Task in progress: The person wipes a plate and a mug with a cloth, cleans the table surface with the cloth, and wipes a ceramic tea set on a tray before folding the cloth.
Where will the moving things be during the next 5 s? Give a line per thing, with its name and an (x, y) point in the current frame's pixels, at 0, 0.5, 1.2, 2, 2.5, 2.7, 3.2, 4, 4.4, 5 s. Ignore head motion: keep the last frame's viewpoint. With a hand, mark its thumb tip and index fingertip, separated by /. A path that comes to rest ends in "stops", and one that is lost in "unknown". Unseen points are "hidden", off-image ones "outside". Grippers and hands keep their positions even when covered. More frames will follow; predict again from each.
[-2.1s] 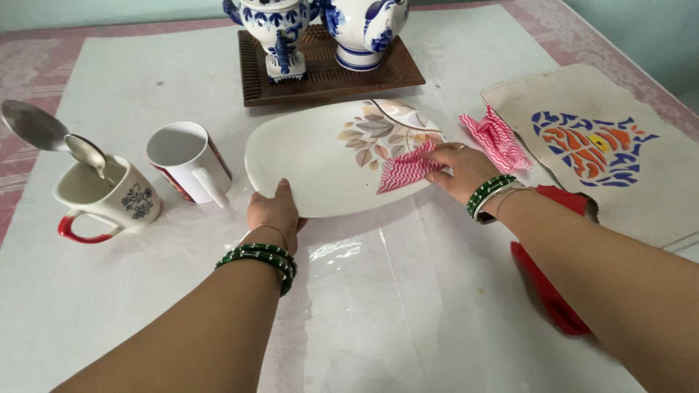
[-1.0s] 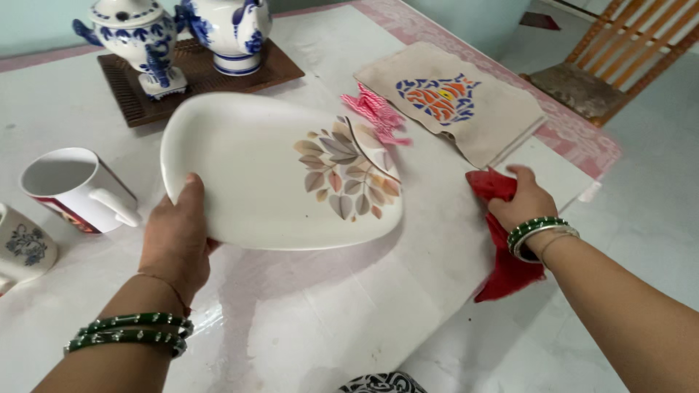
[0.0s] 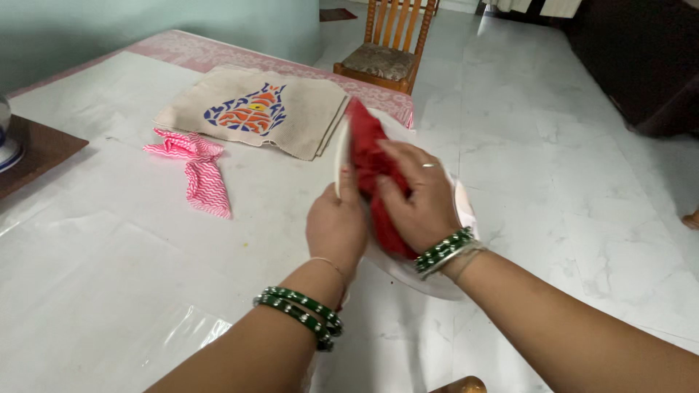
white plate with leaf pattern: (406, 207) (428, 198) (462, 205) (425, 153) (408, 132) (381, 134) (399, 157) (398, 173) (400, 191) (417, 172)
red cloth: (374, 175) (525, 282) (511, 234) (445, 179) (475, 195) (482, 155) (463, 189) (434, 218) (420, 171) (481, 238)
left hand: (347, 163)/(353, 192) (360, 159)/(371, 184) (402, 153)/(408, 186) (340, 118)/(360, 134) (382, 98)/(366, 107) (403, 160)/(379, 166) (357, 124)/(363, 141) (318, 119)/(342, 149) (325, 128)/(347, 170) (338, 94)/(365, 135)
right hand: (392, 182)/(387, 146) (520, 229)/(518, 220) (500, 171)/(508, 153) (402, 250)/(404, 195) (465, 236)/(456, 208) (427, 218)/(426, 196) (452, 241)/(446, 208) (442, 272)/(428, 227) (403, 190)/(416, 150) (491, 187)/(496, 189)

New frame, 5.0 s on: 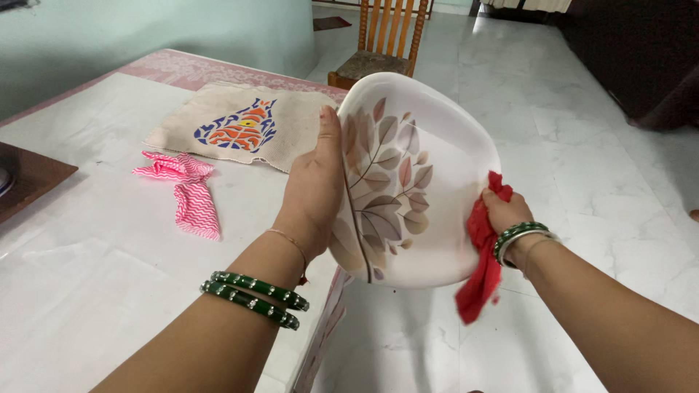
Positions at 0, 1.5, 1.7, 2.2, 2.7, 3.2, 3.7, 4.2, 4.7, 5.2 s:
white plate with leaf pattern: (413, 183) (427, 222) (430, 217) (442, 151) (432, 217) (417, 214) (349, 179) (180, 294) outside outside
red cloth: (484, 246) (475, 209) (495, 247) (465, 237) (498, 188) (404, 190) (472, 217) (366, 254) (216, 392) (145, 351)
left hand: (325, 110)/(357, 148) (371, 155)/(391, 173) (372, 154)/(388, 168) (370, 129)/(392, 154) (396, 135)/(368, 155) (310, 149)/(321, 183) (281, 139)/(256, 191) outside outside unknown
right hand: (490, 191)/(496, 192) (485, 138)/(483, 143) (513, 185)/(497, 194) (500, 183)/(480, 178) (472, 138)/(468, 139) (395, 187)/(396, 145) (451, 146)/(422, 179) (295, 210)/(294, 233) outside (52, 389)/(88, 378)

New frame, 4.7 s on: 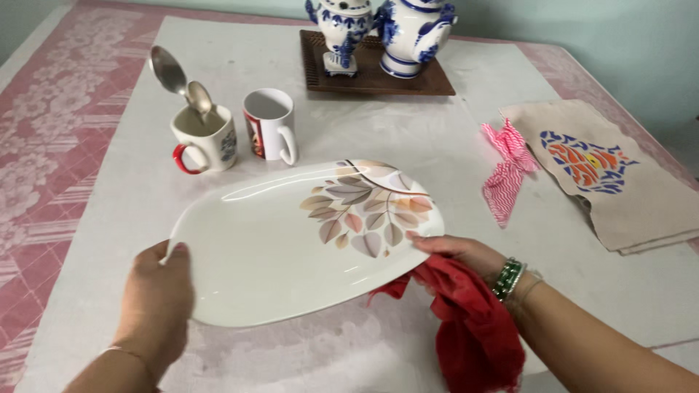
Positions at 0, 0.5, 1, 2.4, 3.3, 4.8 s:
white plate with leaf pattern: (306, 240) (194, 270) (211, 262) stops
red cloth: (467, 317) (432, 241) (413, 225) outside outside outside
white mug with red print: (271, 126) (271, 126) (271, 126) outside outside outside
left hand: (183, 245)/(181, 245) (45, 266)/(43, 262) (295, 170)/(275, 169) outside outside outside/(641, 314)
right hand: (415, 238)/(406, 263) (388, 211)/(389, 221) (396, 187)/(409, 185) outside outside outside

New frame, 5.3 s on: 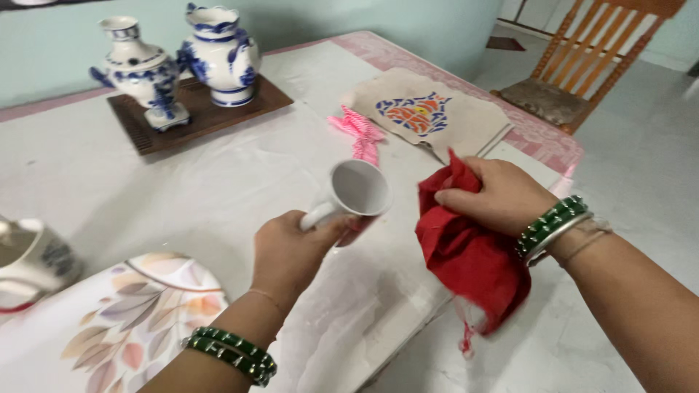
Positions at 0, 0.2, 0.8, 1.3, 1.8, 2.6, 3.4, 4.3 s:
red cloth: (470, 251) (361, 280) (156, 288) (127, 287) (153, 334) (276, 295) (142, 217) (124, 228)
white mug with red print: (354, 200) (181, 239) outside outside outside stops
cream red-handled mug with spoons: (35, 262) (35, 262) (35, 262) (18, 249) (28, 324) outside outside hidden
left hand: (356, 230)/(323, 242) (204, 261)/(193, 286) outside outside (41, 349)/outside (145, 292)/(52, 244) (173, 325)/(96, 261) (133, 271)/(95, 257)
right hand: (447, 194)/(443, 181) (338, 237)/(340, 225) (81, 267)/(68, 226) (46, 254)/(64, 237) (98, 316)/(97, 296) (217, 274)/(237, 264) (114, 177)/(118, 170) (95, 236)/(73, 222)

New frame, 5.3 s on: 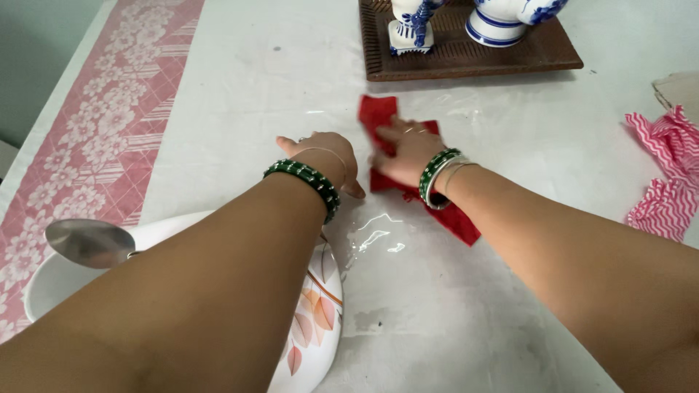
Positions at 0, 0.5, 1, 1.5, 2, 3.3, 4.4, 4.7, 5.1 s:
red cloth: (413, 169) (443, 128) (528, 111) (527, 105) (540, 110) (504, 149) stops
pink zigzag cloth: (662, 210) (662, 210) (662, 210) (662, 210) (662, 210) (695, 187) (661, 172) (656, 168) (536, 190)
pink zigzag cloth: (666, 140) (666, 140) (666, 140) (666, 140) (666, 140) (666, 140) (628, 136) (632, 128) (499, 121)
left hand: (361, 197)/(329, 159) (403, 137)/(381, 60) (390, 128)/(372, 86) (392, 131)/(375, 86) (390, 129)/(374, 77) (403, 157)/(411, 156) (522, 180)/(517, 169) (529, 164)/(519, 152) (487, 107)/(457, 141)
right hand: (376, 161)/(381, 127) (404, 69)/(388, 51) (504, 55)/(500, 46) (512, 64)/(522, 54) (530, 59)/(525, 68) (643, 188)/(697, 195) (663, 149)/(670, 148) (661, 136)/(656, 142) (535, 133)/(516, 141)

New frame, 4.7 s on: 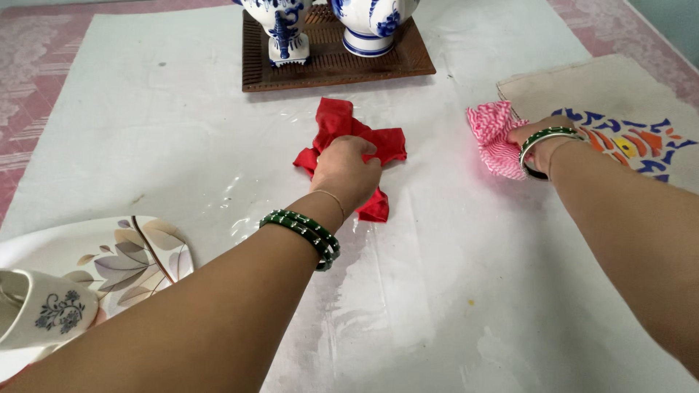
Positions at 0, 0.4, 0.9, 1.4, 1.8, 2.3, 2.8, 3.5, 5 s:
red cloth: (349, 144) (349, 144) (349, 144) (350, 143) (361, 155) (325, 191) (249, 121) (385, 132) (355, 133)
pink zigzag cloth: (502, 156) (355, 182) (238, 219) (134, 252) (172, 337) (179, 318) hidden hidden hidden
pink zigzag cloth: (491, 122) (334, 125) (225, 180) (111, 238) (113, 235) hidden hidden hidden hidden
left hand: (372, 162)/(370, 152) (254, 110)/(297, 146) (159, 222)/(67, 185) (196, 271)/(197, 253) (198, 248)/(188, 223) (228, 195)/(208, 186) (258, 199)/(248, 173) (309, 184)/(282, 122) (332, 189)/(312, 129)
right hand: (509, 127)/(510, 133) (354, 132)/(349, 141) (147, 277)/(153, 262) (333, 148)/(330, 130) (352, 134)/(360, 121) (331, 191)/(322, 166) (242, 167)/(233, 131) (374, 110)/(386, 99) (355, 139)/(362, 113)

